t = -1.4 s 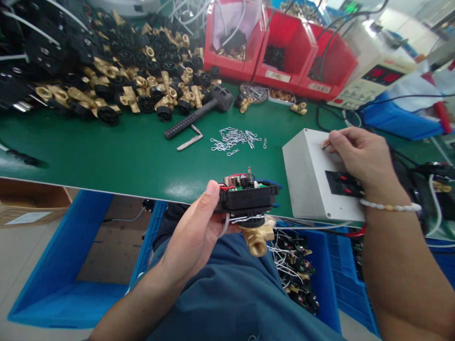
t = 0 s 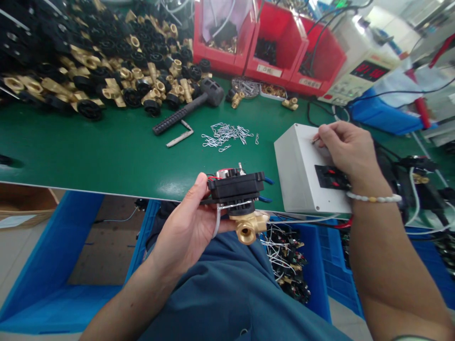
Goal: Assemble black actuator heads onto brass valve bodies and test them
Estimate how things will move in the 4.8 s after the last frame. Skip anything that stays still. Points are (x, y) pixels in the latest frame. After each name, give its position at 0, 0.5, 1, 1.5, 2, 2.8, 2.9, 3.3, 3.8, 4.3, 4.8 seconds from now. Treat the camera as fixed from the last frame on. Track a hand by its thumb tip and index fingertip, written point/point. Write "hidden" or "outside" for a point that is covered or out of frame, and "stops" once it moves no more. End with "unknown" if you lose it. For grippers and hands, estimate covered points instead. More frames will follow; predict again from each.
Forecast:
black actuator with fitted brass valve: (237, 197) (239, 197) (240, 200) (240, 201) (240, 200) (240, 198) (240, 197) (238, 196) (228, 190) (229, 192) (195, 201)
left hand: (207, 170)/(238, 176) (208, 172)/(240, 178) (208, 173)/(242, 179) (208, 174)/(242, 176) (211, 175)/(242, 178) (208, 173)/(242, 177) (208, 172)/(242, 177) (210, 172)/(239, 177) (203, 170)/(227, 168) (203, 177)/(234, 183) (210, 183)/(218, 196)
right hand: (317, 129)/(314, 139) (322, 120)/(314, 139) (319, 127)/(313, 138) (317, 129)/(313, 139) (314, 128)/(314, 139) (312, 131)/(315, 138) (311, 131)/(315, 138) (310, 137)/(315, 137) stops

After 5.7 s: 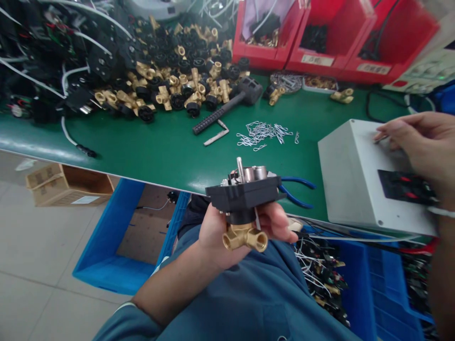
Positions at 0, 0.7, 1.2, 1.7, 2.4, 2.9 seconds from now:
black actuator with fitted brass valve: (243, 204) (281, 191) (283, 193) (274, 198) (268, 194) (237, 176)
left hand: (251, 173)/(281, 205) (286, 202)/(253, 161) (297, 214)/(261, 165) (264, 180)/(259, 178) (259, 174)/(262, 174) (239, 165)/(224, 155)
right hand: (383, 129)/(373, 133) (380, 128)/(376, 135) (380, 127)/(377, 135) (381, 129)/(375, 136) (382, 128)/(373, 137) (307, 238)/(295, 225)

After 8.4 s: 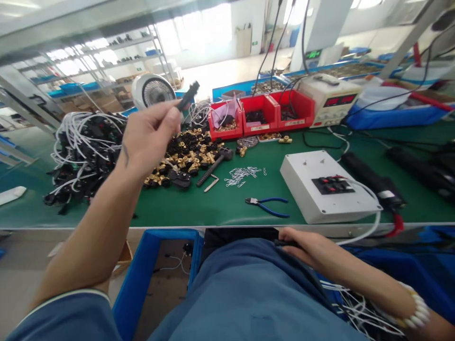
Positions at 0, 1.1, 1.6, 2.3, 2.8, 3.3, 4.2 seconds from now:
black actuator head with white cable: (180, 180) (206, 196) (206, 196) (174, 201) (215, 210) (229, 229) (246, 243)
white test cable with black connector: (286, 243) (309, 241) (302, 244) (286, 242) (277, 241) hidden hidden
left hand: (179, 115)/(188, 119) (270, 239)/(272, 237) (271, 243)/(275, 240) (176, 200)/(161, 195) (220, 220)/(208, 198) (253, 259)/(239, 211) (262, 277)/(248, 221)
right hand: (286, 244)/(280, 243) (314, 245)/(299, 232) (309, 247)/(295, 236) (301, 192)/(295, 191) (308, 159)/(303, 163) (310, 160)/(304, 165) (261, 295)/(258, 221)

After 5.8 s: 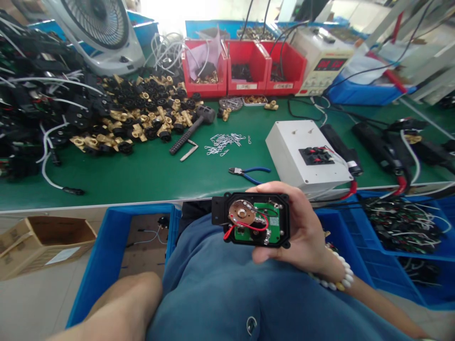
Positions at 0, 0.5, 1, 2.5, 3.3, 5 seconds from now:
black actuator head with white cable: (252, 219) (220, 177) (212, 180) (212, 181) (212, 174) (252, 179)
brass valve body with black collar: hidden hidden hidden (245, 194) (231, 207) (269, 214)
right hand: (250, 268)/(260, 189) (215, 188)/(223, 170) (219, 186)/(223, 164) (253, 212)/(242, 180) (234, 211)/(229, 200) (298, 150)/(261, 161)

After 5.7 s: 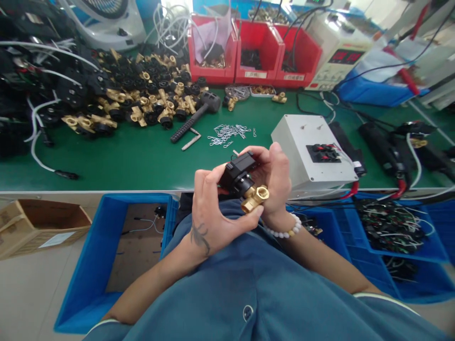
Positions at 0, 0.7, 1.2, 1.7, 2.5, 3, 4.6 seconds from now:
black actuator head with white cable: (238, 170) (257, 179) (264, 182) (271, 186) (215, 164) (197, 167) hidden
brass valve body with black collar: (254, 196) (269, 218) (276, 222) (284, 227) (216, 184) (207, 185) hidden
left hand: (256, 205)/(234, 168) (269, 226)/(254, 171) unknown

